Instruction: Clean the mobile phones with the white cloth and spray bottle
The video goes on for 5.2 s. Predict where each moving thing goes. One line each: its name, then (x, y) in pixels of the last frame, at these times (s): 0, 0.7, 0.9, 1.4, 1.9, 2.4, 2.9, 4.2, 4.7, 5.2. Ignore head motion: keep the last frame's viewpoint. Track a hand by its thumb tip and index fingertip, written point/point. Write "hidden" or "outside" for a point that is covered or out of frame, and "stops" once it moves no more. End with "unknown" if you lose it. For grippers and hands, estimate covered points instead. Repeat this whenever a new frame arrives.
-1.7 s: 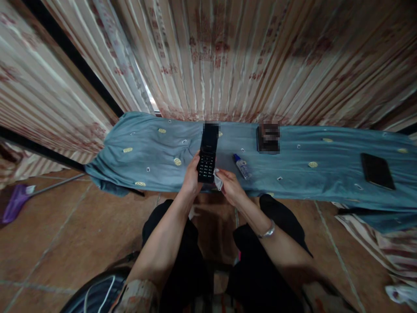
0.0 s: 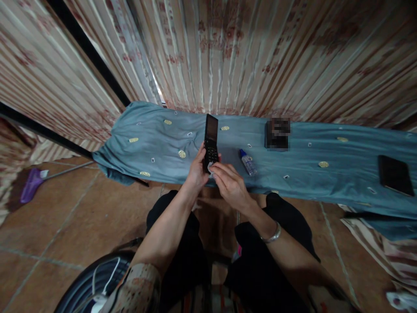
black flip phone: (210, 146) (205, 144) (208, 144) (208, 145) (217, 147) (217, 148) (218, 147) (217, 149) (224, 151) hidden
white cloth: (210, 166) (214, 167) (210, 168) (220, 163) (216, 165) (212, 167) hidden hidden hidden hidden
left hand: (205, 149)/(205, 140) (198, 145)/(202, 137) (200, 146)/(205, 140) (200, 145)/(207, 139) (209, 151)/(211, 141) (211, 152)/(213, 142) (210, 152)/(213, 141) (202, 147)/(219, 146) (209, 150)/(217, 146) unknown
right hand: (216, 175)/(205, 168) (219, 175)/(208, 167) (215, 178)/(203, 169) (224, 170)/(213, 161) (220, 166)/(211, 160) (215, 170)/(206, 164) (215, 170)/(208, 163) (212, 177)/(201, 169) (219, 169)/(210, 159) (231, 158)/(224, 150)

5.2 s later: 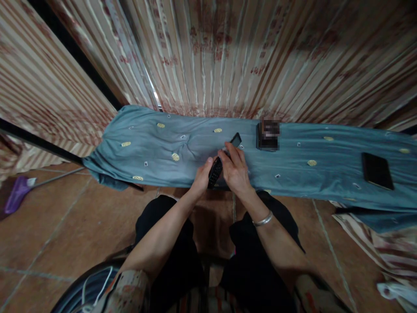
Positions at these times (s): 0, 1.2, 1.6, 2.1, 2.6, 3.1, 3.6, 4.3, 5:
black flip phone: hidden (225, 164) (216, 157) (203, 151) (212, 154) (229, 164) (230, 166) (220, 163) (228, 168)
white cloth: hidden hidden (225, 164) (211, 181) (237, 163) (255, 157) (254, 157) (234, 165) (241, 155)

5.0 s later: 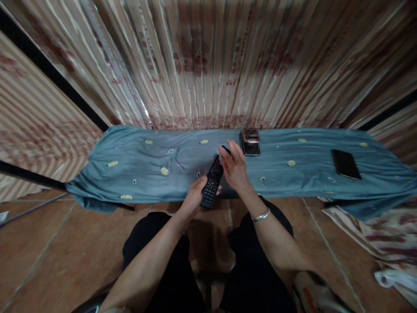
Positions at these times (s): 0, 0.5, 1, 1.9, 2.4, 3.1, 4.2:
black flip phone: (215, 177) (212, 179) (214, 177) (215, 179) (203, 174) (195, 161) (186, 162)
white cloth: (226, 164) (229, 157) (229, 163) (229, 175) (218, 177) (205, 180) (218, 178)
left hand: (209, 175)/(213, 175) (204, 179)/(212, 177) (204, 177)/(219, 175) (204, 180)/(213, 174) (195, 173)/(199, 165) (189, 160)/(187, 150) (194, 167)/(192, 159)
right hand: (222, 158)/(217, 148) (229, 148)/(224, 147) (216, 161)/(214, 163) (216, 170)/(219, 167) (212, 172)/(212, 168) (199, 173)/(201, 176) (209, 169)/(213, 173)

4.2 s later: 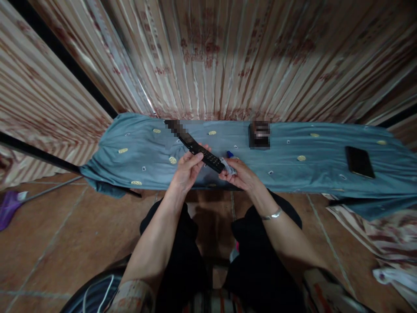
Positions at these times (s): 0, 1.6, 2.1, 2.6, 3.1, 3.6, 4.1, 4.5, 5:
black flip phone: (196, 150) (200, 153) (196, 154) (192, 156) (187, 157) (216, 174) (216, 174) (203, 178) (197, 174)
white cloth: (227, 168) (210, 169) (212, 165) (202, 172) (200, 187) (239, 155) (243, 159) (228, 173) (208, 191)
right hand: (218, 158)/(222, 163) (209, 166)/(202, 162) (211, 156)/(207, 161) (202, 170)/(196, 165) (202, 183)/(193, 179) (237, 143)/(236, 151) (237, 150)/(235, 151) (212, 181)/(205, 174) (207, 188)/(198, 181)

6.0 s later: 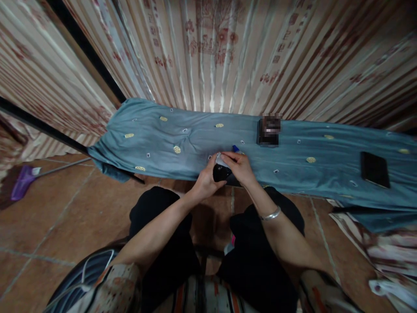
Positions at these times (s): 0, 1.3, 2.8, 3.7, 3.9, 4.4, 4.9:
black flip phone: (221, 170) (217, 169) (215, 165) (206, 160) (203, 158) (206, 167) (200, 156)
white cloth: (222, 160) (218, 159) (225, 153) (200, 164) (198, 168) (207, 152) (194, 165)
left hand: (228, 183)/(219, 154) (220, 178)/(212, 147) (207, 151)/(214, 155) (193, 150)/(210, 148) (191, 149)/(208, 146) (199, 150)/(214, 147) (193, 150)/(209, 148)
right hand: (220, 156)/(216, 155) (215, 160)/(215, 160) (223, 151)/(217, 152) (203, 175)/(195, 159) (203, 176)/(192, 163) (207, 163)/(206, 145) (203, 176)/(188, 164)

